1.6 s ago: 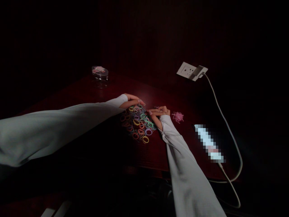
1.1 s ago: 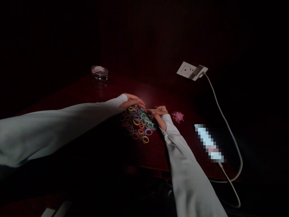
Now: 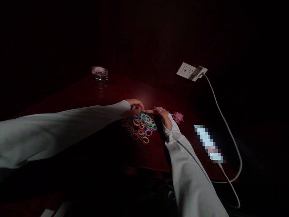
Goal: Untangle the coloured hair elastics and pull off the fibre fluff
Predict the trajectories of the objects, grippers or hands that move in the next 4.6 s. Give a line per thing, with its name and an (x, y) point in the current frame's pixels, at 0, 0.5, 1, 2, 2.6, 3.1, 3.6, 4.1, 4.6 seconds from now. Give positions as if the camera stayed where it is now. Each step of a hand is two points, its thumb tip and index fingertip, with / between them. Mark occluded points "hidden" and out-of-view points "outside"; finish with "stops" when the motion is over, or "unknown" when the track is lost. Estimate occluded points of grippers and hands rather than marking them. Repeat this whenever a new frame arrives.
left hand: (140, 110)/(143, 111) (140, 112)/(142, 110) (142, 109)/(140, 112) (142, 110)/(140, 112) (142, 114)/(144, 113) (136, 101)/(138, 102) (141, 104)/(142, 106) (142, 126)/(149, 119) (144, 125)/(144, 124)
right hand: (156, 106)/(145, 112) (156, 105)/(145, 112) (155, 106)/(144, 113) (143, 113)/(144, 115) (167, 108)/(168, 112) unknown

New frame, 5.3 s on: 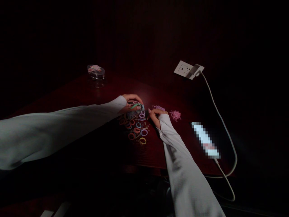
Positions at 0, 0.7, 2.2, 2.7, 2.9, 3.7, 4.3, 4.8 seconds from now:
left hand: (141, 107)/(142, 105) (136, 105)/(141, 107) (141, 110)/(141, 112) (142, 119)/(144, 115) (142, 120)/(141, 117) (143, 117)/(140, 118) (142, 110)/(143, 110) (137, 113)/(143, 111)
right hand: (147, 110)/(148, 119) (142, 121)/(143, 120) (144, 122)/(145, 120) (142, 122)/(145, 120) (143, 122)/(144, 120) (142, 121)/(145, 120) (145, 110)/(147, 114) (163, 106)/(163, 110)

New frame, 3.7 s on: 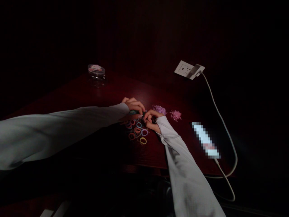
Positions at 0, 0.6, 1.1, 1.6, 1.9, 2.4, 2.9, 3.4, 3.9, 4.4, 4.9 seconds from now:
left hand: (144, 118)/(141, 118) (143, 110)/(144, 111) (138, 113)/(143, 111) (136, 108)/(140, 107) (134, 107)/(140, 107) (137, 107)/(141, 109) (139, 102)/(140, 107) (139, 107)/(142, 108) (137, 110)/(142, 108) (135, 106)/(141, 106) (137, 101)/(140, 102)
right hand: (143, 122)/(145, 120) (146, 110)/(147, 114) (164, 106)/(164, 110) (146, 111)/(146, 111) (135, 117)/(135, 117) (149, 105)/(146, 112) (145, 112)/(143, 109) (139, 118)/(135, 114) (150, 108)/(148, 110) (146, 112)/(146, 112) (145, 113)/(144, 113)

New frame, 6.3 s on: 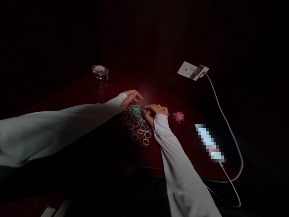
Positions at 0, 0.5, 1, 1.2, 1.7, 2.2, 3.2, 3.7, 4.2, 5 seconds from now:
left hand: (138, 92)/(142, 100) (131, 95)/(131, 100) (137, 99)/(130, 107) (137, 100)/(130, 107) (138, 102)/(131, 109) (138, 107)/(129, 112) (139, 106)/(129, 109) (140, 107)/(130, 109) (139, 107)/(132, 110) (137, 111)/(131, 113)
right hand: (143, 110)/(141, 108) (138, 115)/(135, 111) (136, 122)/(135, 109) (132, 131)/(129, 112) (135, 121)/(132, 116) (141, 111)/(139, 110) (133, 121)/(132, 118) (135, 120)/(134, 118) (138, 115)/(138, 115) (140, 113)/(140, 114)

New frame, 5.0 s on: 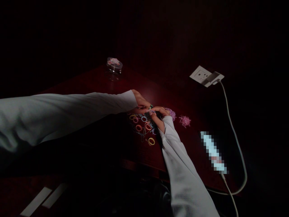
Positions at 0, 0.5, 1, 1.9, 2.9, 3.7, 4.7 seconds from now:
left hand: (146, 109)/(140, 110) (150, 103)/(139, 107) (150, 107)/(144, 109) (149, 101)/(144, 104) (150, 96)/(142, 104) (145, 102)/(140, 104) (146, 103)/(148, 103)
right hand: (149, 111)/(148, 112) (153, 108)/(150, 107) (164, 108)/(162, 111) (210, 121)/(202, 118) (142, 116)/(142, 109) (158, 105)/(157, 106) (164, 104)/(155, 101)

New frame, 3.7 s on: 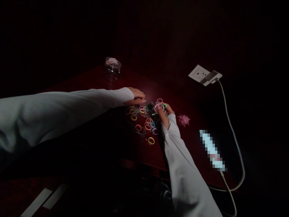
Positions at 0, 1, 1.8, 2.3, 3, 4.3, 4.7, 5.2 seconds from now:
left hand: (144, 101)/(139, 103) (145, 102)/(147, 103) (145, 107)/(149, 109) (149, 112)/(155, 111) (148, 123)/(149, 119) (155, 116)/(150, 117) (155, 114)/(151, 116) (154, 113)/(151, 114)
right hand: (156, 104)/(156, 105) (163, 102)/(154, 100) (185, 106)/(177, 109) (162, 112)/(158, 121) (154, 124)/(151, 121) (155, 114)/(152, 112) (158, 111)/(155, 110) (157, 112)/(153, 111)

